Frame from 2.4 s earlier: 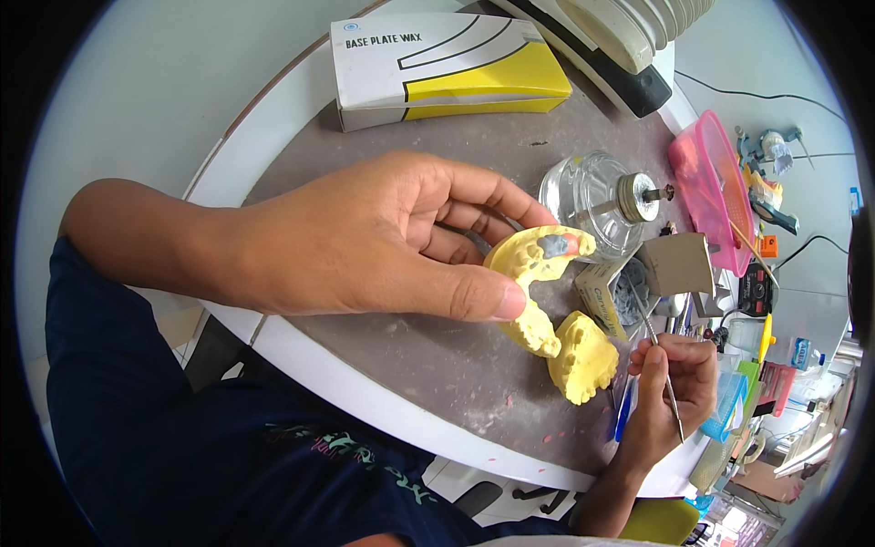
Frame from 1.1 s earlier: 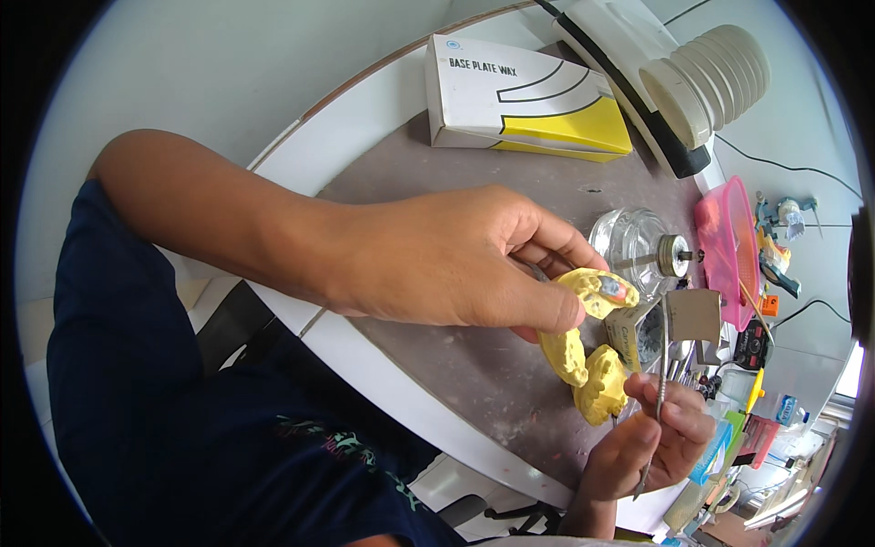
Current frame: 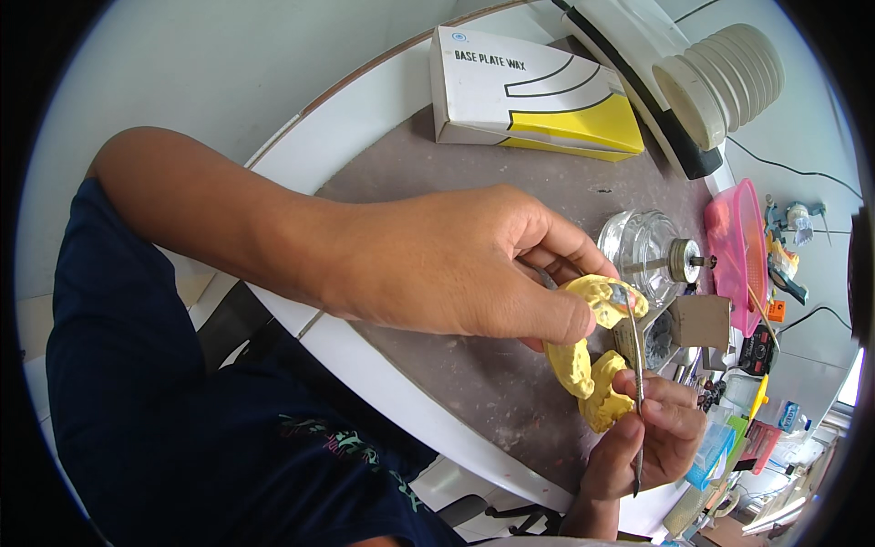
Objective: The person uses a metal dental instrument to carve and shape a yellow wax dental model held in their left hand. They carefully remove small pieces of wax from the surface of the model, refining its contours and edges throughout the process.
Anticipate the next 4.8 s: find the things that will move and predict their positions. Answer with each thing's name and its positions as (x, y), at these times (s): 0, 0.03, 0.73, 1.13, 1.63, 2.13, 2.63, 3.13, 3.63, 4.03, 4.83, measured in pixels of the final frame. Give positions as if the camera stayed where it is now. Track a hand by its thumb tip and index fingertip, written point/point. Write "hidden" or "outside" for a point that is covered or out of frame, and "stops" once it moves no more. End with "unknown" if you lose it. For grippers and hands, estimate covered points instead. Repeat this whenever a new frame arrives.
metal dental wax carver: (640, 386) (641, 386) (645, 387) (724, 386) (711, 378) (712, 374) (685, 408) (667, 401) stops
left hand: (596, 335)/(605, 303) (598, 334)/(606, 306) (584, 340)/(604, 297) (570, 350)/(614, 284) (584, 357)/(621, 298) (584, 338)/(608, 295) (567, 341)/(598, 276) (573, 344)/(601, 272) (572, 344)/(601, 273) (567, 348)/(603, 279) (573, 336)/(599, 269)
right hand: (619, 420)/(648, 405) (619, 420)/(649, 405) (625, 422)/(657, 405) (715, 418)/(731, 382) (706, 395)/(719, 369) (705, 392)/(717, 366) (687, 413)/(690, 418) (661, 389)/(672, 394) (661, 386)/(671, 392) (671, 396)/(677, 405) (669, 388)/(676, 394)

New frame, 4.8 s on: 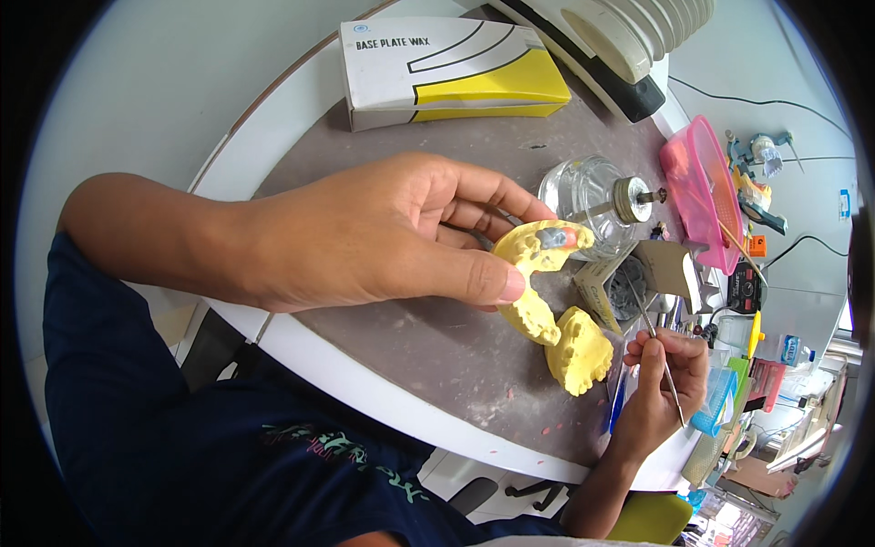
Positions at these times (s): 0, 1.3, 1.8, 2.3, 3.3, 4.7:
yellow dental arch model with gray and pink wax: (524, 257) (530, 254) (530, 256) (530, 255) (528, 257) (523, 285)
metal dental wax carver: (658, 347) (636, 339) (621, 332) (621, 330) (627, 336) (624, 341)
left hand: (517, 296)/(544, 226) (529, 286)/(545, 236) (538, 290)/(546, 241) (540, 286)/(544, 244) (541, 291)/(550, 248) (560, 255)/(555, 264)
right hand: (652, 339)/(660, 343) (624, 378)/(657, 358) (605, 370)/(638, 350) (605, 368)/(637, 349) (613, 374)/(646, 358) (606, 380)/(637, 360)

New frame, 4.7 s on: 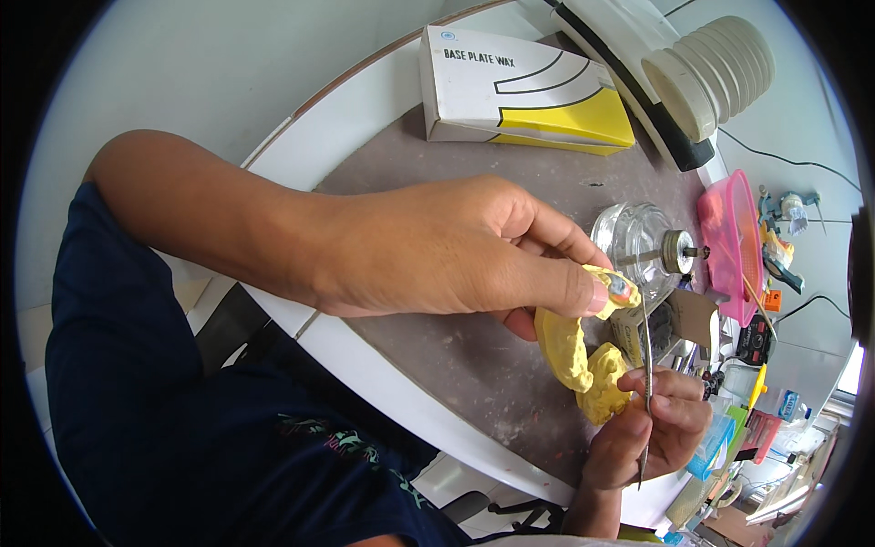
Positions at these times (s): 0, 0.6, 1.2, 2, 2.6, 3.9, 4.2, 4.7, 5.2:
yellow dental arch model with gray and pink wax: (574, 320) (570, 322) (571, 323) (573, 318) (570, 313) (577, 301) (585, 304) (585, 268) (572, 257)
metal dental wax carver: (648, 380) (645, 378) (642, 376) (713, 365) (716, 364) (669, 392) (696, 415) (711, 385) (643, 389)
left hand: (622, 301)/(600, 302) (617, 301)/(599, 299) (602, 302)/(601, 292) (593, 304)/(599, 286) (605, 289)/(601, 296) (574, 320)/(581, 268) (599, 342)/(599, 283) (588, 340)/(610, 249) (573, 328)/(603, 225)

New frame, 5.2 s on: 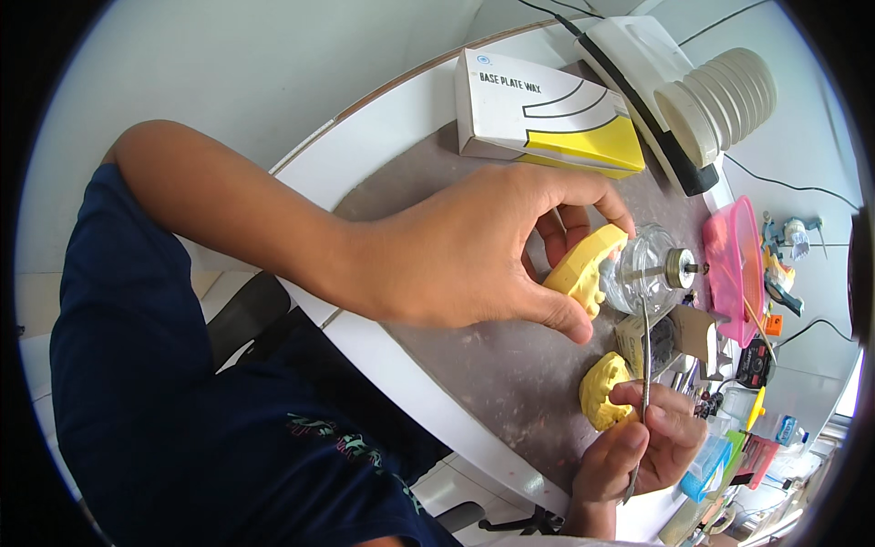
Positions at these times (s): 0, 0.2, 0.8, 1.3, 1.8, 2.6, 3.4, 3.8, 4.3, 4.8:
yellow dental arch model with gray and pink wax: (585, 268) (590, 272) (589, 279) (591, 277) (593, 278) (594, 278) (590, 272) (591, 274) (601, 278) (599, 275)
metal dental wax carver: (645, 394) (645, 394) (631, 385) (672, 394) (710, 370) (692, 420) (669, 406) (672, 407) (723, 375) (645, 385)
left hand: (584, 332)/(614, 241) (586, 331)/(617, 237) (581, 342)/(607, 242) (583, 335)/(612, 242) (583, 320)/(628, 249) (570, 338)/(633, 245) (568, 326)/(621, 232) (569, 326)/(625, 234) (570, 309)/(627, 239) (581, 318)/(624, 239)
right hand: (621, 428)/(655, 412) (622, 425)/(656, 409) (609, 412)/(638, 405) (656, 425)/(683, 410) (711, 384)/(712, 374) (686, 423)/(699, 421) (666, 389)/(673, 397) (672, 399)/(678, 405) (726, 370)/(729, 372) (619, 409)/(649, 402)

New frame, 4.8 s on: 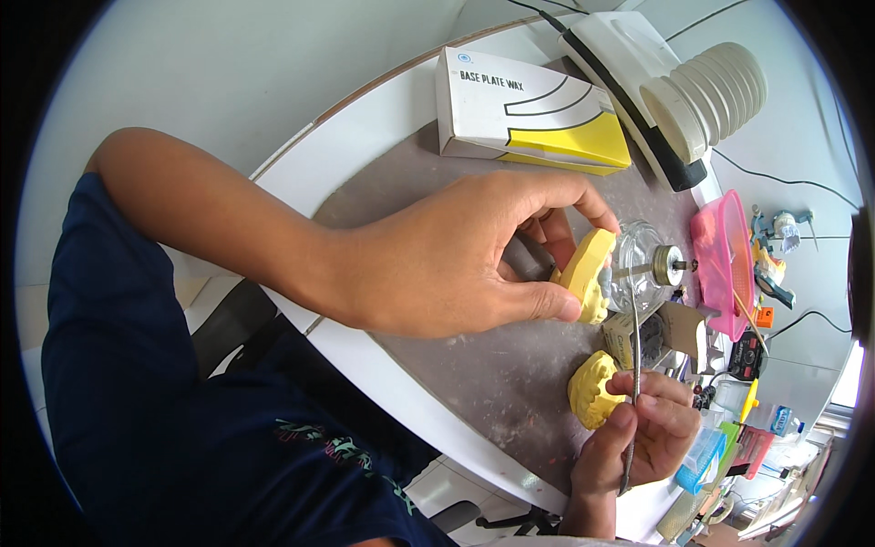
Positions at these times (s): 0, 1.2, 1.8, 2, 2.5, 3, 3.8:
metal dental wax carver: (636, 383) (629, 382) (630, 381) (630, 381) (682, 402) (722, 416) hidden
left hand: (568, 317)/(611, 237) (581, 313)/(604, 243) (581, 313)/(604, 243) (579, 312)/(604, 243) (565, 297)/(620, 235) (581, 251)/(611, 234) (598, 232)/(608, 244)
right hand: (610, 408)/(640, 400) (606, 402)/(634, 397) (605, 404)/(636, 397) (604, 404)/(635, 397) (669, 429)/(692, 407) (705, 423)/(730, 399) (716, 403)/(748, 376)

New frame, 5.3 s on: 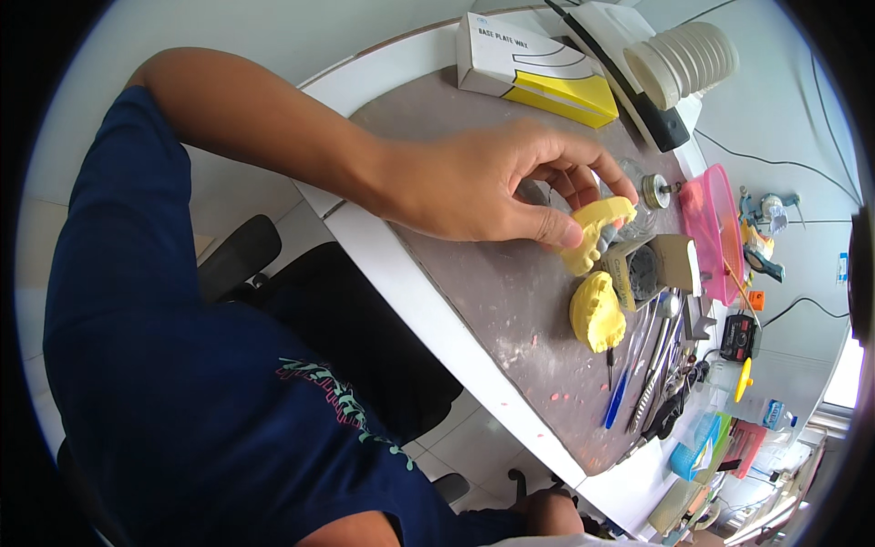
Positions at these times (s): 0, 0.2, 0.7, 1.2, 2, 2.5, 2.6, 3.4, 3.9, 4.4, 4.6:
yellow dental arch model with gray and pink wax: (592, 230) (597, 230) (585, 258) (608, 236) (615, 217) (618, 246) (620, 245) (627, 247) (618, 262) stops
yellow dental model with writing on base: (596, 312) (596, 312) (600, 314) (625, 298) (591, 351) (640, 319) (633, 326) (601, 324) stops
left hand: (575, 250)/(627, 207) (583, 248)/(631, 206) (596, 260)/(614, 236) (625, 228)/(629, 218) (623, 211)/(637, 203) (599, 273)/(645, 220) (601, 275)/(645, 218) (606, 284)/(648, 227) (594, 293)/(639, 241) (593, 309)/(639, 250) (593, 303)/(638, 247)
right hand: (534, 430)/(590, 399) (537, 433)/(604, 400) (574, 337)/(627, 301) (609, 330)/(646, 295) (575, 383)/(626, 298) (610, 347)/(676, 289) (604, 358)/(665, 287) (601, 534)/(538, 492) (536, 512)/(498, 480) (595, 507)/(504, 469) (580, 507)/(518, 474)

